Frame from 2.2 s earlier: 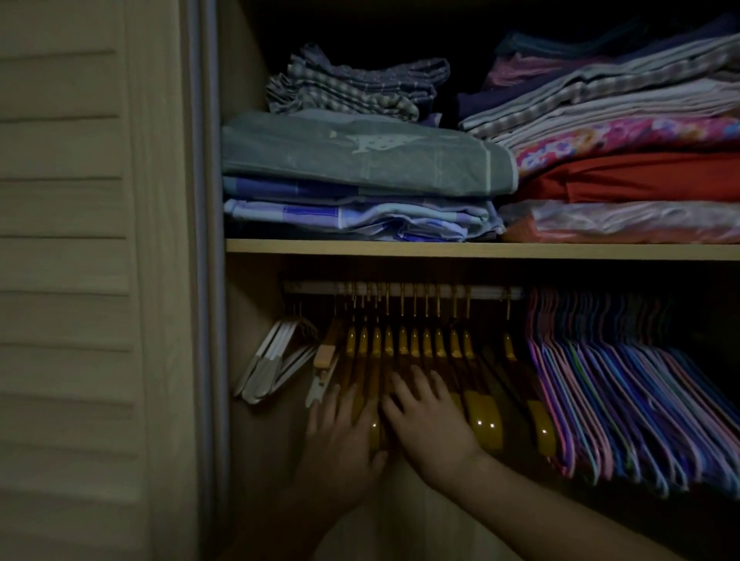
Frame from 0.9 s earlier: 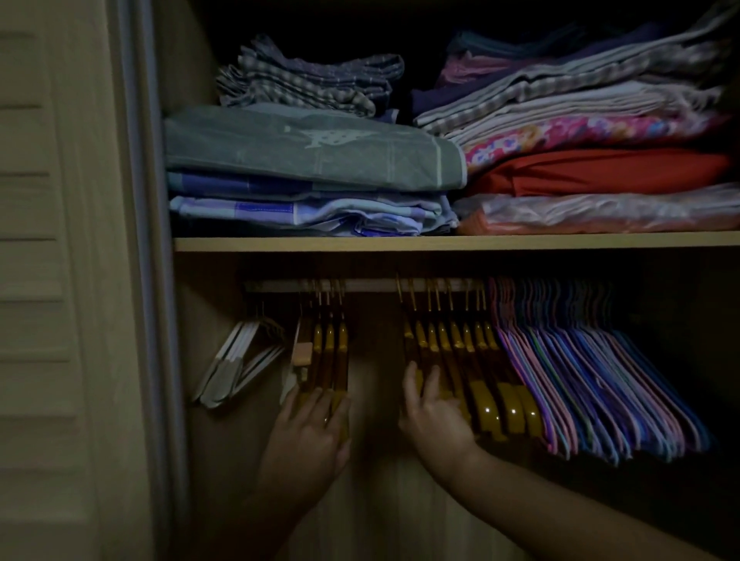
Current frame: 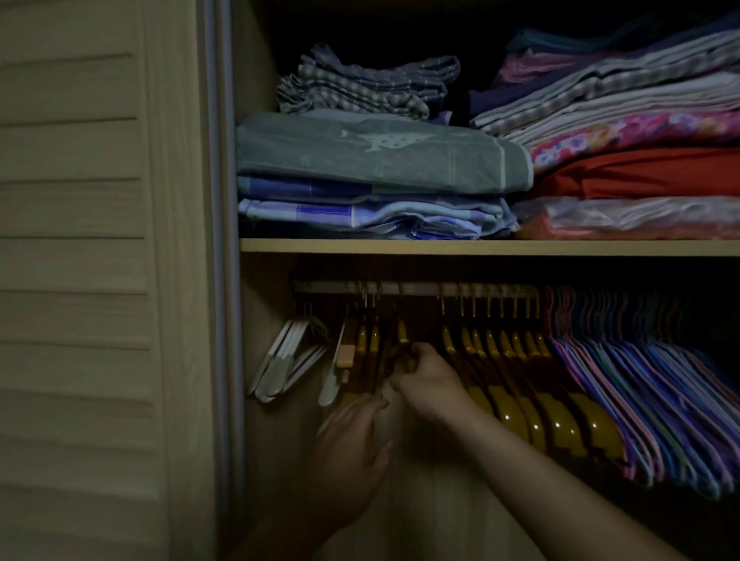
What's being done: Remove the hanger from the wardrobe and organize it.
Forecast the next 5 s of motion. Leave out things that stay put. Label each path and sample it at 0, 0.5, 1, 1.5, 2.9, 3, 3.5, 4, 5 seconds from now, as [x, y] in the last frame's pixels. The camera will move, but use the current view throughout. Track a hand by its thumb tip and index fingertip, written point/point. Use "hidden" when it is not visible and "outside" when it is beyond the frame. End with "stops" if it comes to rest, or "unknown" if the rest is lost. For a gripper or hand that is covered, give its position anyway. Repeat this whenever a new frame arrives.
glossy wooden hanger: [401, 356] [402, 351] outside outside [434, 521] [427, 488] [418, 374] [427, 355] [440, 362]
left hand: [392, 440]/[389, 395] [363, 456]/[372, 428] outside outside [319, 412]/[331, 398] [305, 364]/[314, 343] [304, 307]/[296, 236] [301, 297]/[298, 237] [303, 301]/[296, 237]
right hand: [387, 373]/[401, 347] [394, 322]/[395, 330] outside outside outside/[453, 553] [450, 555]/[443, 523] [421, 430]/[423, 408] [412, 376]/[418, 353] [365, 399]/[372, 385]

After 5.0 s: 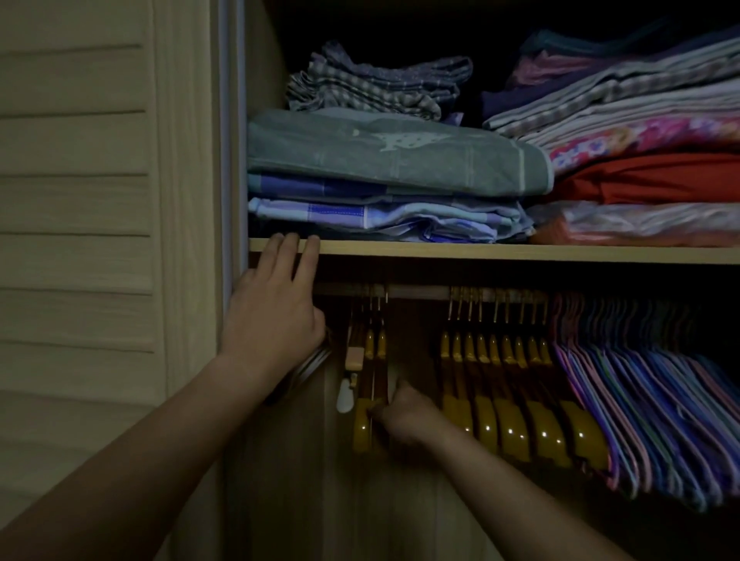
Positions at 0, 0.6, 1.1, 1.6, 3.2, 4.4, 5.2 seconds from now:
glossy wooden hanger: [382, 377] [401, 354] [411, 395] outside outside outside [431, 346]
left hand: [313, 303]/[307, 238] [316, 304]/[308, 237] [314, 309]/[308, 239] outside outside [427, 460]/[424, 480] [310, 302]/[307, 230]
right hand: [374, 405]/[381, 391] [396, 373]/[408, 341] [406, 365]/[406, 361] outside outside outside [419, 375]/[426, 346]

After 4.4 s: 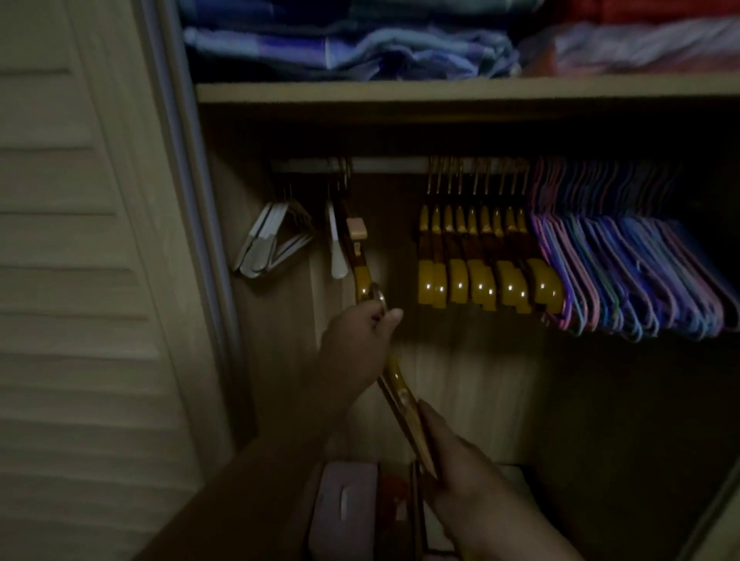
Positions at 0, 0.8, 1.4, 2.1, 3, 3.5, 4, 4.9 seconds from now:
glossy wooden hanger: [399, 391] [407, 214] [424, 224] [412, 250] stops
glossy wooden hanger: [358, 254] [358, 254] [358, 254] [361, 257] [377, 207] [372, 319] [380, 545] outside
left hand: [398, 307]/[396, 324] [275, 161]/[260, 69] [275, 160]/[261, 66] [279, 162]/[262, 65] [281, 167]/[262, 67] [303, 226]/[276, 157] [303, 526]/[312, 526] [289, 543]/outside
right hand: [405, 467]/[410, 381] [395, 241]/[402, 214] [411, 247]/[418, 244] [341, 293]/[371, 247] [384, 204]/[391, 184] [395, 309]/[398, 306] [490, 474]/[476, 475] [451, 450]/[437, 463]

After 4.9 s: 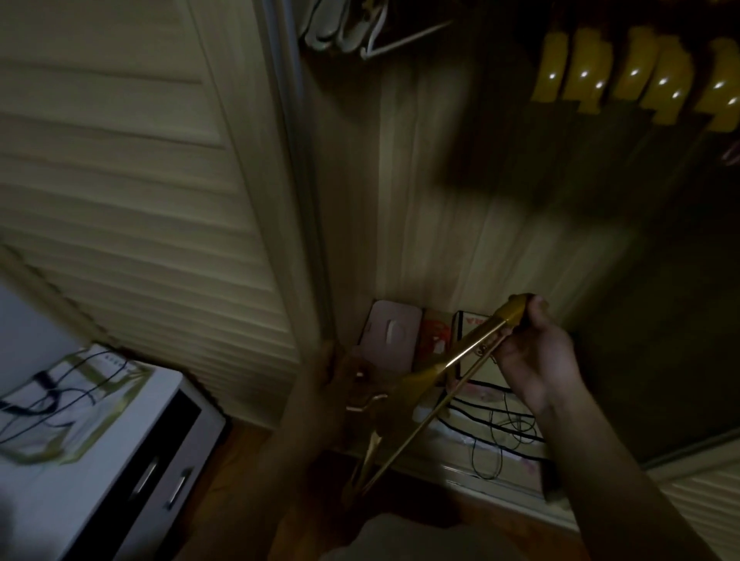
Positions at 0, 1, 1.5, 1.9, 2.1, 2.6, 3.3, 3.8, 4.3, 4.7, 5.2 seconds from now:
glossy wooden hanger: [422, 387] [383, 284] outside outside outside [548, 7] stops
white plastic hanger: [387, 32] [387, 32] [387, 32] [387, 32] [387, 32] outside outside outside outside [506, 31] [506, 31]
left hand: [358, 345]/[362, 362] [352, 343]/[349, 353] [456, 83]/[455, 78] outside [548, 5]/[537, 22] outside outside [442, 13]/[446, 11] [539, 35]/[544, 1] outside outside
right hand: [535, 296]/[515, 306] [446, 258]/[433, 255] outside outside outside [614, 8]/outside outside outside outside outside outside

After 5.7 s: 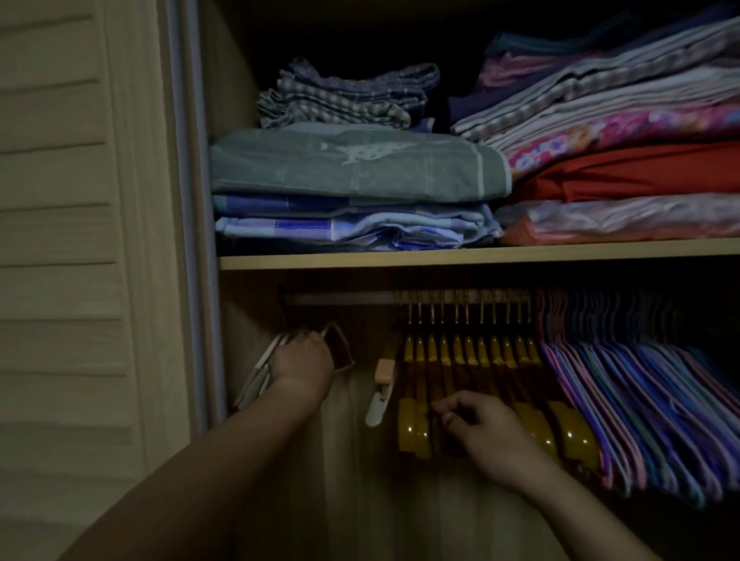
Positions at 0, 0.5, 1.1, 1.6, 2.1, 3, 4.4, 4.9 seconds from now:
white plastic hanger: [325, 349] [320, 359] [336, 346] outside outside outside [282, 522] [295, 496]
left hand: [313, 344]/[308, 336] [296, 376]/[294, 368] [337, 333]/[328, 331] outside outside unknown
right hand: [443, 411]/[430, 410] [428, 416]/[417, 417] [435, 425]/[423, 426] outside outside outside [334, 427]/[305, 415] [373, 384]/[350, 343]

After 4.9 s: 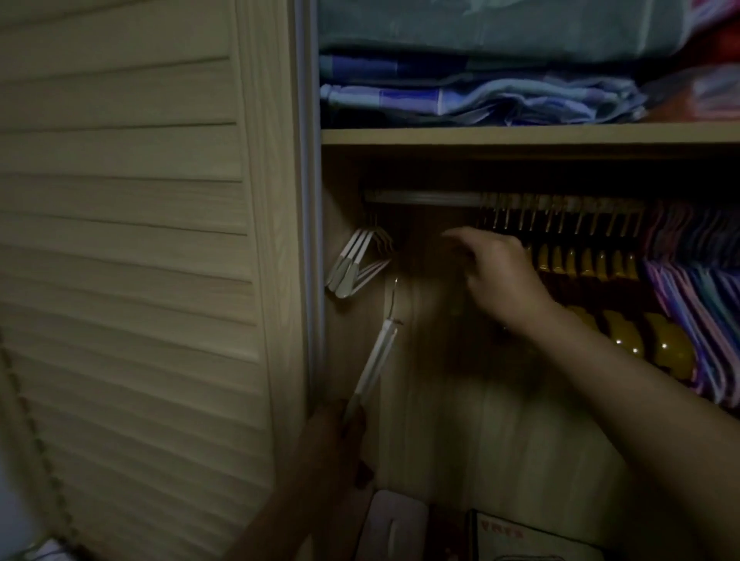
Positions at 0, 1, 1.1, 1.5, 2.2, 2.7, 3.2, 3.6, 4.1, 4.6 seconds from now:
white plastic hanger: [379, 356] [460, 263] [463, 270] [460, 278] stops
white plastic hanger: [360, 263] [360, 263] [360, 263] [367, 249] [387, 250] [395, 244] [377, 478] outside outside outside
left hand: [362, 405]/[363, 422] [464, 264]/[465, 289] [458, 259]/[458, 291] [354, 263]/[355, 268] [375, 253]/[372, 232] [399, 239]/[394, 237] [363, 470]/[367, 485] outside/[310, 560] outside outside
right hand: [462, 270]/[444, 228] [520, 270]/[506, 245] [512, 271]/[501, 247] [494, 277]/[480, 259] [498, 284]/[486, 267] [511, 290]/[494, 276] [461, 470]/[448, 474] [455, 493]/[441, 472] [471, 498]/[462, 510] outside

